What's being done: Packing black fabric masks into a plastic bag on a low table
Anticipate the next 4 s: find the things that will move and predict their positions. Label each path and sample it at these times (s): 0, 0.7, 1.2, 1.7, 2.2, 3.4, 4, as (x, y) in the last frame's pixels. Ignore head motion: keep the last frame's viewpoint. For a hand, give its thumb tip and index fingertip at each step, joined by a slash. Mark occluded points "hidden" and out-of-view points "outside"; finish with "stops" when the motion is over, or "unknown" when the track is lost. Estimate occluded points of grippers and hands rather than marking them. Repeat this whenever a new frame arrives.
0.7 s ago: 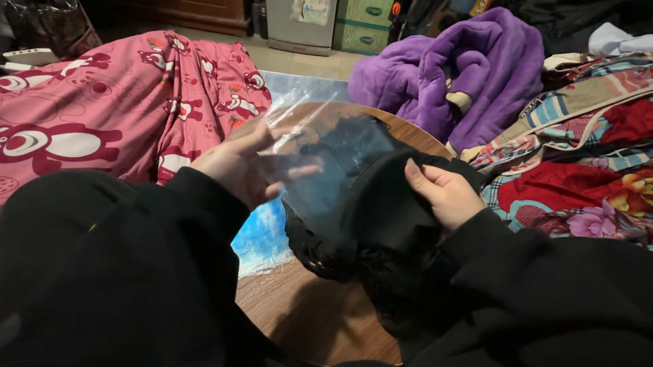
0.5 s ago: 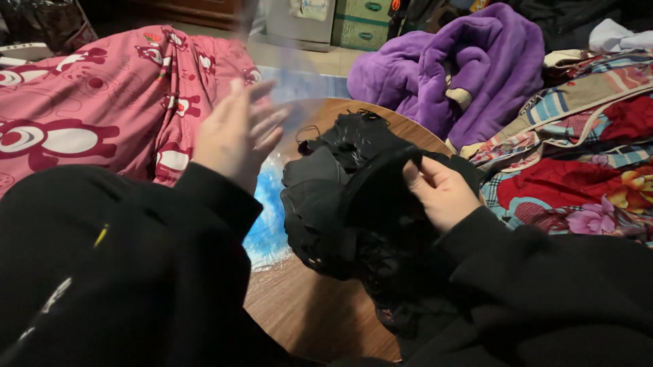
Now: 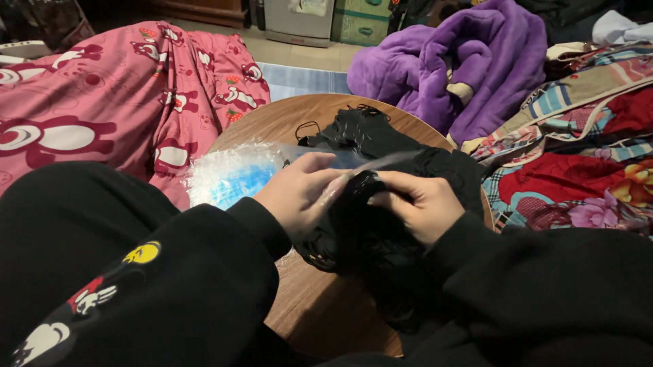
clear plastic bag: (349, 165) (336, 148) (345, 162) (346, 160) (366, 187) (380, 216) (363, 168)
black fabric mask: (363, 206) (373, 215) (382, 229) (372, 222) hidden (362, 229) (363, 179)
left hand: (341, 185)/(354, 172) (346, 190)/(362, 160) (365, 218)/(371, 188) (357, 204)/(359, 172) (398, 252)/(412, 215) (351, 194)/(333, 208) (344, 171)/(342, 178)
right hand: (373, 195)/(367, 178) (376, 185)/(376, 185) (370, 171)/(378, 185) (365, 184)/(362, 180) (384, 186)/(385, 182) (368, 205)/(375, 201) (436, 150)/(383, 161)

